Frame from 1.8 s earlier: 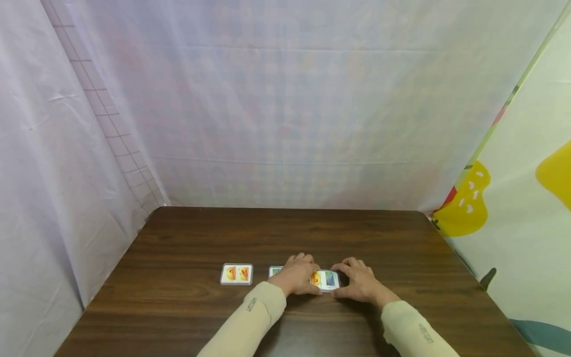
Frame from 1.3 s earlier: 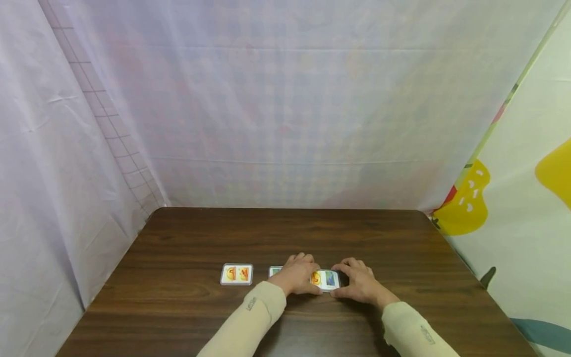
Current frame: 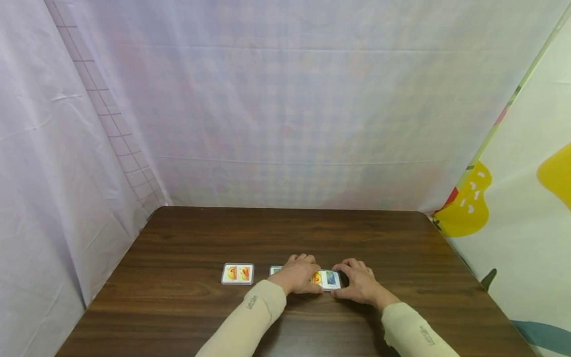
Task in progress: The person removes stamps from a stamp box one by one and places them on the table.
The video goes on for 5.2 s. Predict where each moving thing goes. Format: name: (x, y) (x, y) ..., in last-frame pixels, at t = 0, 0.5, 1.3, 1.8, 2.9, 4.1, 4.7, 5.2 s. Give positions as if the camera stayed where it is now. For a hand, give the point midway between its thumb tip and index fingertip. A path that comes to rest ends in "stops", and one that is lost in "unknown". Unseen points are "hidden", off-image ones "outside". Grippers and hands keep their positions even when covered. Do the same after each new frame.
clear plastic stamp box lid: (326, 280) (326, 280) (327, 279) (325, 279) (319, 272) (300, 257) (294, 253) (292, 253)
left hand: (328, 278) (328, 279) (328, 279) (328, 279) (321, 270) (304, 257) (298, 252) (296, 250)

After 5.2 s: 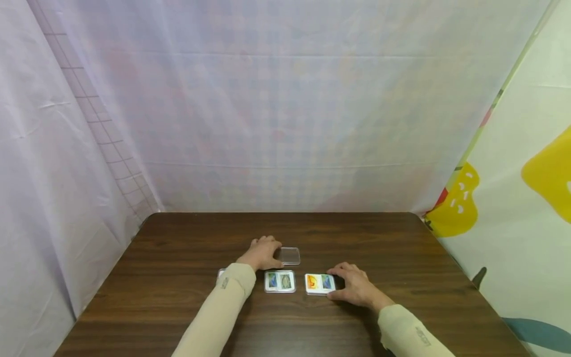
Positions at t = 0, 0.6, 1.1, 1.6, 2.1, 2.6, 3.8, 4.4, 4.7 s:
left hand: (291, 253) (290, 248) (302, 251) (313, 263) (318, 270) stops

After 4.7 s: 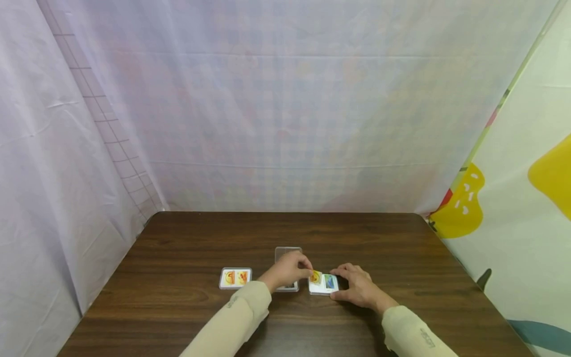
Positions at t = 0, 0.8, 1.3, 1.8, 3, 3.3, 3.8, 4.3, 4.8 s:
orange and yellow stamp: (315, 277) (317, 286) (319, 301) (317, 308) stops
left hand: (319, 270) (320, 280) (322, 295) (320, 300) (322, 285) (323, 277) (329, 269) (331, 269) (333, 274)

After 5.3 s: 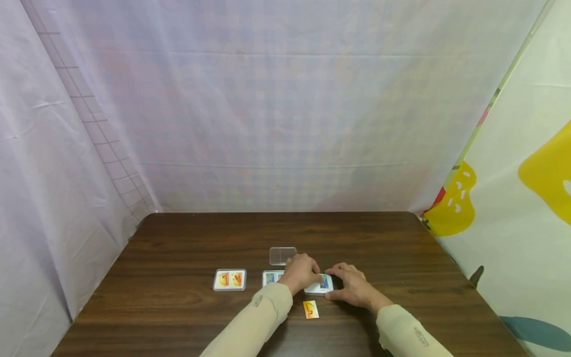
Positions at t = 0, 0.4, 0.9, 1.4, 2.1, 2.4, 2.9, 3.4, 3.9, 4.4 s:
blue and green landscape stamp: (325, 283) (324, 282) (323, 279) (322, 278) (322, 273) (322, 274) (321, 282) (325, 289) (329, 303) (328, 305)
left hand: (328, 275) (328, 276) (326, 271) (327, 269) (325, 268) (324, 268) (323, 275) (326, 282) (331, 296) (330, 294)

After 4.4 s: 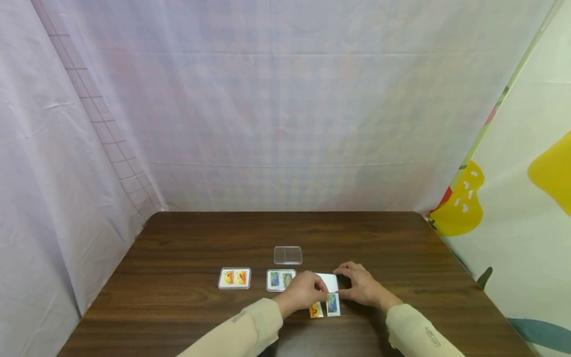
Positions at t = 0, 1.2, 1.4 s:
left hand: (335, 294) (334, 281) (329, 274)

